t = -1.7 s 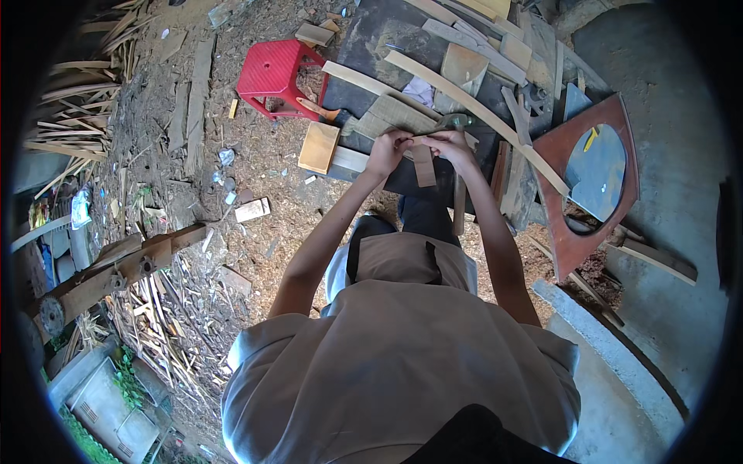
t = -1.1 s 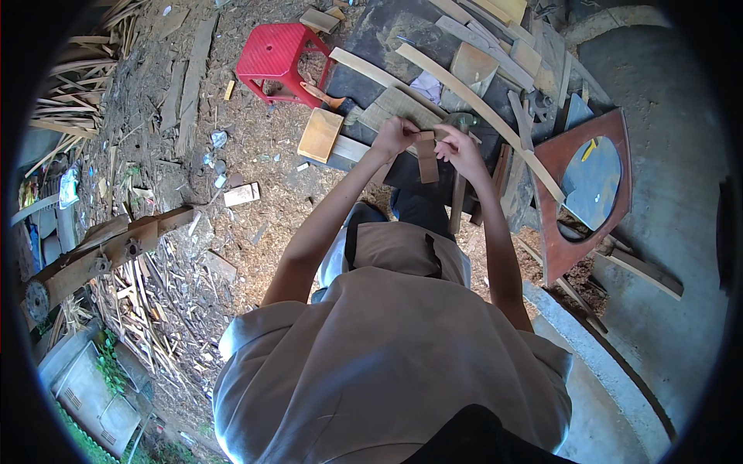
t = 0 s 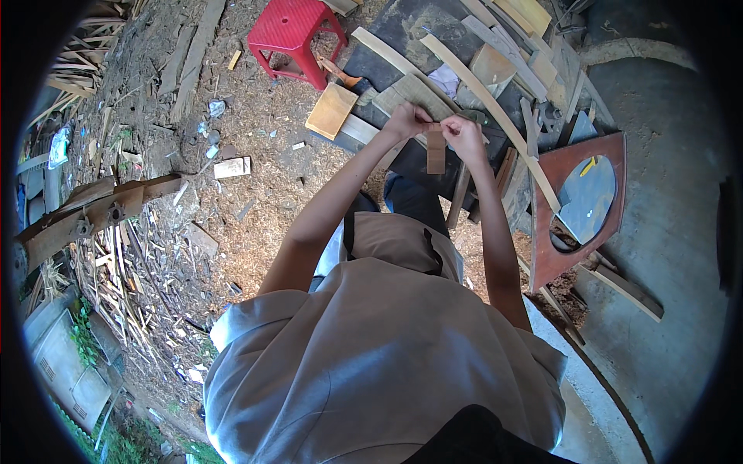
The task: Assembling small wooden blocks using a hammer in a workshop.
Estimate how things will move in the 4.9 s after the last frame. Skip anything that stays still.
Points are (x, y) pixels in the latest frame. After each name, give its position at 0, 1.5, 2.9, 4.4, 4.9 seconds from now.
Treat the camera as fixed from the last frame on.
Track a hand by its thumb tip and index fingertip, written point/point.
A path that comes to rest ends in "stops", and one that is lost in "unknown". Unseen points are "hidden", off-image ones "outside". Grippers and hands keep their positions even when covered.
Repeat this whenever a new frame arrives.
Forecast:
claw hammer with wooden handle: (464, 172) (464, 172) (477, 163) (463, 168) (460, 167)
right hand: (443, 129)/(443, 126) (440, 128)/(445, 124) (470, 175)/(479, 173) (452, 172)/(457, 185) (448, 172)/(453, 181)

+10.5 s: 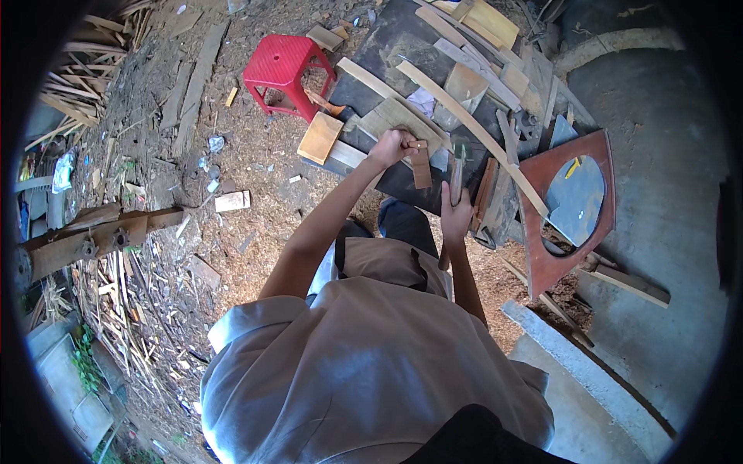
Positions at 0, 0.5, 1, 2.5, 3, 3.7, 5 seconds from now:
long brown wooden block: (421, 168) (422, 168) (421, 159) (425, 233) (428, 240) (425, 239) (423, 249)
small wooden block with nail: (418, 144) (420, 145) (415, 144) (428, 220) (432, 220) (427, 226) (438, 209)
left hand: (415, 152)/(412, 142) (418, 153)/(416, 142) (415, 153)/(413, 141) (413, 243)/(417, 208) (420, 238)/(426, 208) (419, 239)/(421, 216) (419, 227)/(425, 203)
right hand: (445, 184)/(450, 195) (451, 184)/(464, 184) (411, 167)/(432, 160) (435, 233)/(439, 205) (439, 235)/(445, 210) (423, 244)/(447, 216) (442, 226)/(452, 206)

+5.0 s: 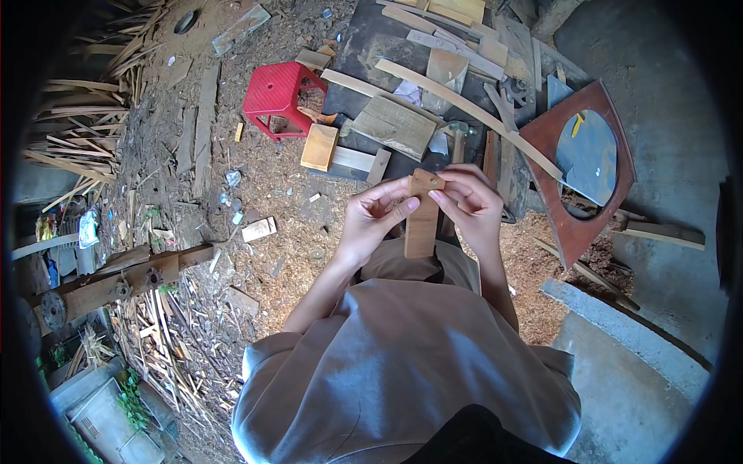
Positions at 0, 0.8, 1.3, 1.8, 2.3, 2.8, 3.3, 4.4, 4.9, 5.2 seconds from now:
claw hammer with wooden handle: (457, 158) (457, 158) (457, 158) (457, 158) (457, 158) (457, 158) (457, 158) (462, 218) (444, 212) (439, 214)
long brown wooden block: (421, 223) (416, 210) (412, 216) (425, 213) (421, 200) (419, 187) (416, 185) (414, 195) stops
left hand: (413, 202)/(415, 178) (412, 199)/(408, 174) (403, 198)/(401, 181) (417, 193)/(417, 189) (407, 188)/(408, 188) (414, 185)/(409, 183) (408, 181)/(404, 179) stops
right hand: (436, 196)/(439, 173) (433, 193)/(437, 168) (427, 198)/(428, 176) (435, 200)/(423, 199) (421, 186)/(421, 190) (422, 179)/(424, 181) (421, 179)/(423, 182) (464, 238)/(471, 250) (457, 235)/(462, 237) (452, 236)/(457, 240)

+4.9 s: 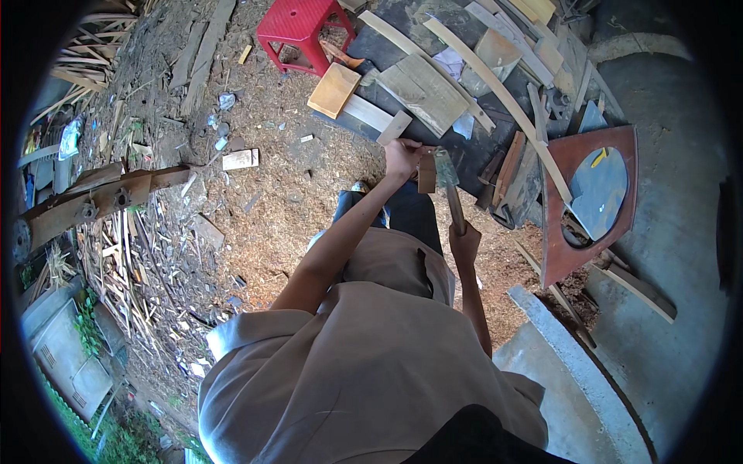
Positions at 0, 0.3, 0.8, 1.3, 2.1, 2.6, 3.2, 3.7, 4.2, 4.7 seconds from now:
claw hammer with wooden handle: (454, 202) (449, 203) (455, 202) (456, 201) (484, 171) (531, 193) (531, 193) (531, 193) (507, 223) (531, 209)
long brown wooden block: (426, 173) (426, 174) (427, 172) (427, 173) (426, 173) (423, 171) (474, 135) (473, 106) stops
small wooden block with nail: (426, 151) (425, 151) (427, 149) (428, 150) (426, 150) (423, 146) (428, 135) (398, 115) (385, 108) hidden
left hand: (420, 149)/(418, 146) (421, 149)/(419, 148) (420, 149)/(418, 147) (421, 150)/(419, 148) (422, 150)/(420, 144) (418, 145)/(416, 140) (415, 138)/(418, 132) (410, 127)/(409, 112) (391, 114)/(402, 111) (434, 148)/(428, 148)
right hand: (452, 223)/(456, 227) (447, 223)/(451, 228) (449, 224)/(453, 233) (446, 222)/(450, 233) (460, 193)/(467, 200) (432, 191)/(456, 184) (457, 148)/(476, 142) (443, 198)/(467, 182) (459, 222)/(464, 202) (494, 156)/(503, 157)

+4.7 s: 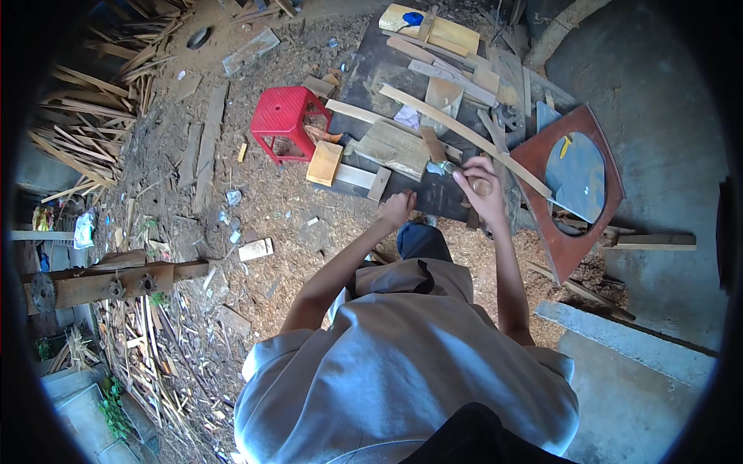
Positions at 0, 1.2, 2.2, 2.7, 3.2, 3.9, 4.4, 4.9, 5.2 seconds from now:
claw hammer with wooden handle: (467, 179) (358, 163) (420, 162) (440, 155) (474, 185) (483, 193) (486, 196) (492, 202) (491, 214)
left hand: (416, 193)/(412, 195) (418, 214)/(415, 195) (418, 212)/(414, 194) (418, 210)/(416, 190) (422, 204)/(423, 186) (424, 195)/(422, 186) stops
right hand: (457, 175)/(465, 174) (394, 182)/(403, 186) (474, 204)/(471, 203) (489, 204)/(488, 206) (514, 246)/(519, 234) (506, 253)/(511, 241) (503, 251)/(506, 235) (507, 249)/(507, 235) (505, 263)/(509, 255)

